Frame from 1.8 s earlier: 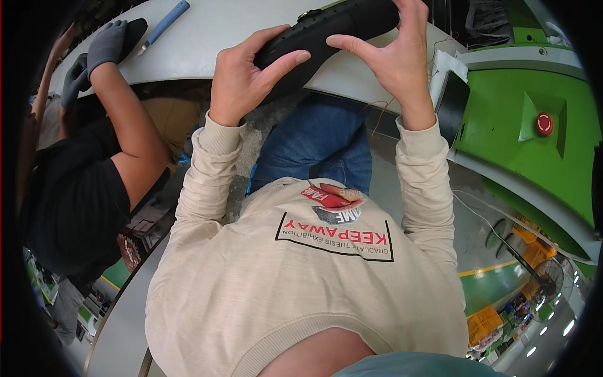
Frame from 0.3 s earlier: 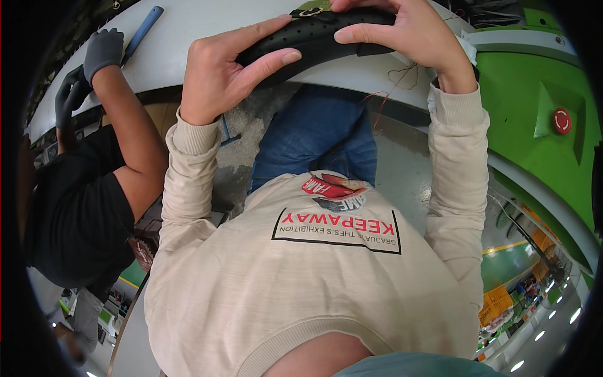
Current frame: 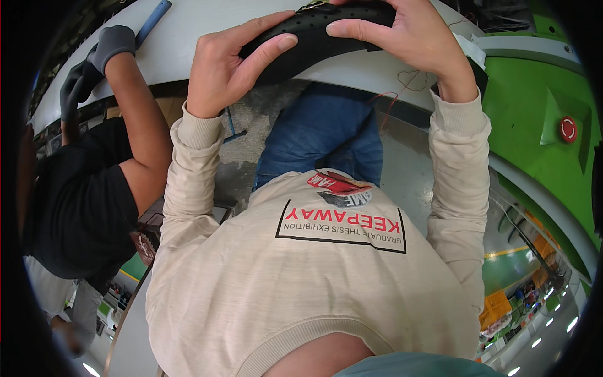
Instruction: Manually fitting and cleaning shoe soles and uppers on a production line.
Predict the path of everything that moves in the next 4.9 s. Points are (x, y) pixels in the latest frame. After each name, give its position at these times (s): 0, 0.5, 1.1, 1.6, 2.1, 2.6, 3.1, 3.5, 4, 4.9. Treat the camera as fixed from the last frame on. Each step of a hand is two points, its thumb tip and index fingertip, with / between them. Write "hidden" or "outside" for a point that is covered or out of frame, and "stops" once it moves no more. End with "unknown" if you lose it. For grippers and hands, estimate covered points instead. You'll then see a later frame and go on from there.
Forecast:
olive and black buckled shoe with sole: (316, 36) (278, 30) (280, 22) (310, 36) (335, 61) (327, 64) (394, 31) (540, 103) (532, 103) hidden
left hand: (291, 42)/(291, 15) (255, 15)/(258, 16) (248, 3)/(249, 18) (282, 16)/(263, 27) (285, 89)/(267, 56) (277, 88)/(253, 73) (345, 9)/outside (489, 97)/outside (476, 99)/(461, 13) unknown
right hand: (342, 28)/(348, 3) (309, 5)/outside outside (348, 46)/(347, 3) (306, 78)/(313, 34) (296, 83)/(304, 49) (342, 52)/outside (495, 66)/(493, 18) (535, 80)/(512, 45) (467, 124)/(465, 112)

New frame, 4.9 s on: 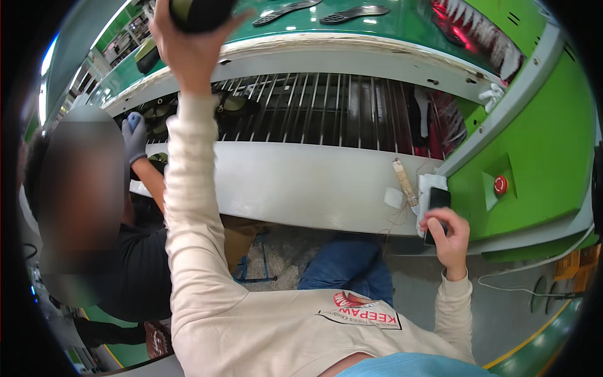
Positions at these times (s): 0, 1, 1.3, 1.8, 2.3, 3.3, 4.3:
olive and black buckled shoe with sole: (201, 11) (187, 34) stops
left hand: (227, 4)/outside (293, 184)/(287, 182) (293, 184)/(290, 182) (289, 183)/(286, 184) (353, 269)/(353, 264) (336, 271)/(338, 267) (338, 247)/(337, 244)
right hand: (430, 221)/(428, 215) (410, 24)/(416, 11) (428, 29)/(434, 21) (417, 24)/(427, 27) (436, 39)/(441, 40) (421, 36)/(428, 41) (289, 15)/outside

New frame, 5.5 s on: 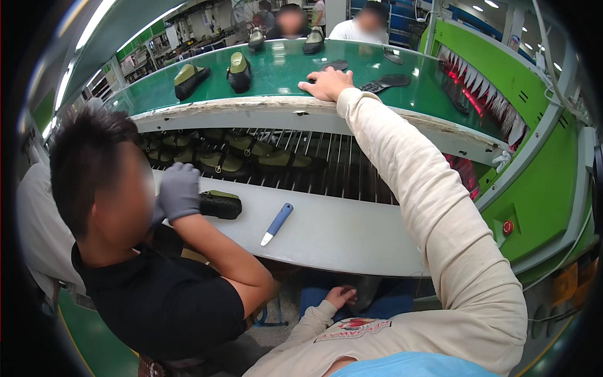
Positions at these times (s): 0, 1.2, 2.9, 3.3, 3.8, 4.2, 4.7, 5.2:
olive and black shoe upper with white underside: (430, 177) (430, 177) (430, 177) (405, 188) (362, 219) (371, 214) (386, 227) (381, 226)
black rubber shoe sole: (328, 70) (453, 91) (448, 96) (445, 96) (446, 97) (447, 96) (447, 94) (451, 176)
left hand: (354, 290)/(356, 289) (393, 283)/(394, 277) (440, 183)/(439, 176) (392, 216)/(389, 214) (374, 204)/(363, 186) (384, 193)/(371, 175) (394, 211)/(393, 188) (388, 205)/(382, 186)
right hand: (301, 87)/(310, 79) (457, 105)/(468, 99) (445, 102)/(453, 93) (454, 107)/(460, 102) (456, 108)/(463, 105) (457, 108)/(463, 103) (457, 104)/(466, 98) (449, 189)/(436, 184)

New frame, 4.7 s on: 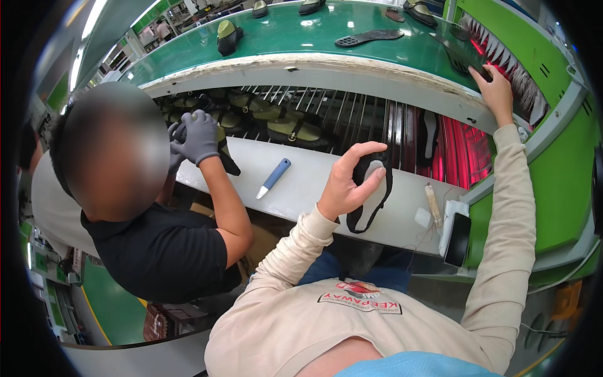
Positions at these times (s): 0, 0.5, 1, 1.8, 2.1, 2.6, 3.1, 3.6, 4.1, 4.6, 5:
olive and black shoe upper with white underside: (370, 188) (364, 187) (379, 187) (382, 189) (382, 188) stops
black rubber shoe sole: (462, 57) (454, 143) (411, 195) (403, 203) (404, 204) (388, 214) (374, 213) stops
left hand: (382, 173)/(381, 148) (374, 165)/(369, 145) (384, 166)/(381, 144) (389, 174)/(387, 154) (389, 176)/(388, 156) (334, 163)/(386, 158) (339, 163)/(387, 159) (377, 179)/(385, 157) stops
right hand: (473, 69)/(485, 65) (451, 158)/(439, 151) (407, 205)/(402, 202) (399, 211)/(396, 211) (401, 211)/(399, 209) (388, 227)/(391, 219) (378, 225)/(378, 223) stops

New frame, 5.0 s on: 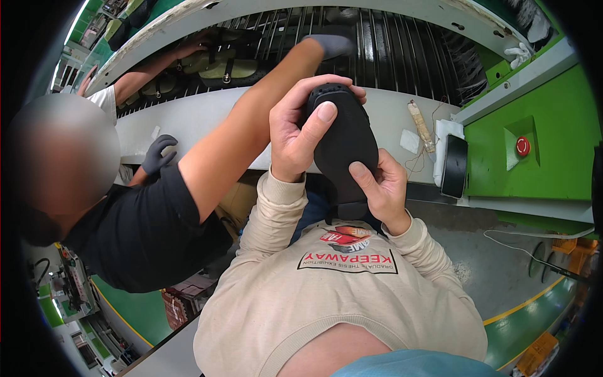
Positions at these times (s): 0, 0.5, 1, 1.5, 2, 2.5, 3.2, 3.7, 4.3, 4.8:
olive and black shoe upper with white underside: (330, 118) (329, 119) (330, 119) (338, 130) (337, 129) (345, 150) (342, 144) (332, 112) (342, 108) (341, 111)
black rubber shoe sole: (345, 149) (343, 151) (345, 151) (349, 161) (349, 158) (357, 177) (352, 169) (352, 107) (360, 102) (361, 103)
left hand: (332, 108)/(345, 81) (332, 107)/(343, 82) (331, 106)/(345, 84) (343, 123)/(354, 98) (337, 121)/(349, 94) (354, 147)/(360, 119) (339, 137)/(347, 95) (291, 57)/(336, 55) (318, 51)/(353, 63) (353, 71)/(340, 55)
right hand: (352, 167)/(351, 159) (350, 168)/(349, 163) (351, 167)/(351, 162) (371, 135)/(373, 130) (360, 125)/(365, 127) (363, 148)/(376, 157) (358, 135)/(370, 144) (336, 74)/(351, 62) (349, 64)/(362, 59) (350, 87)/(362, 56)

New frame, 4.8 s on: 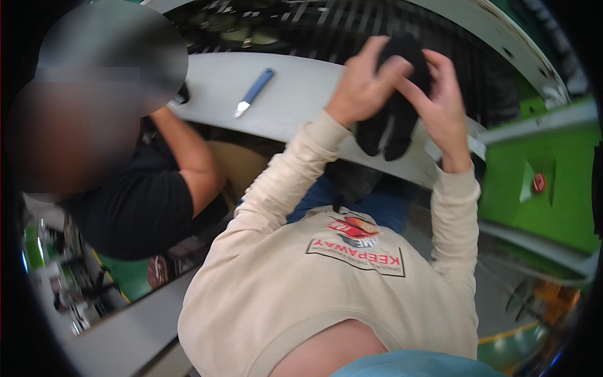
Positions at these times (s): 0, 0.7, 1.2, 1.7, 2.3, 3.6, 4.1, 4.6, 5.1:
olive and black shoe upper with white underside: (382, 102) (392, 114) (308, 132) (313, 135) (318, 141) (360, 159) (332, 127) (348, 125) (382, 107)
black rubber shoe sole: (403, 99) (401, 121) (321, 154) (315, 158) (324, 164) (376, 174) (349, 133) (376, 147) (418, 152)
left hand: (406, 66)/(394, 47) (396, 138)/(380, 79) (290, 142)/(309, 111) (285, 152)/(300, 121) (314, 149)/(316, 126) (378, 187)/(389, 142) (312, 116)/(319, 103) (325, 135)/(313, 115) (398, 119)/(389, 54)
right hand: (398, 80)/(415, 54) (419, 118)/(423, 99) (335, 150)/(351, 140) (326, 154)/(343, 143) (339, 159)/(366, 151) (368, 188)/(379, 116) (391, 165)/(399, 143) (403, 101)/(415, 89) (394, 154)/(422, 130)

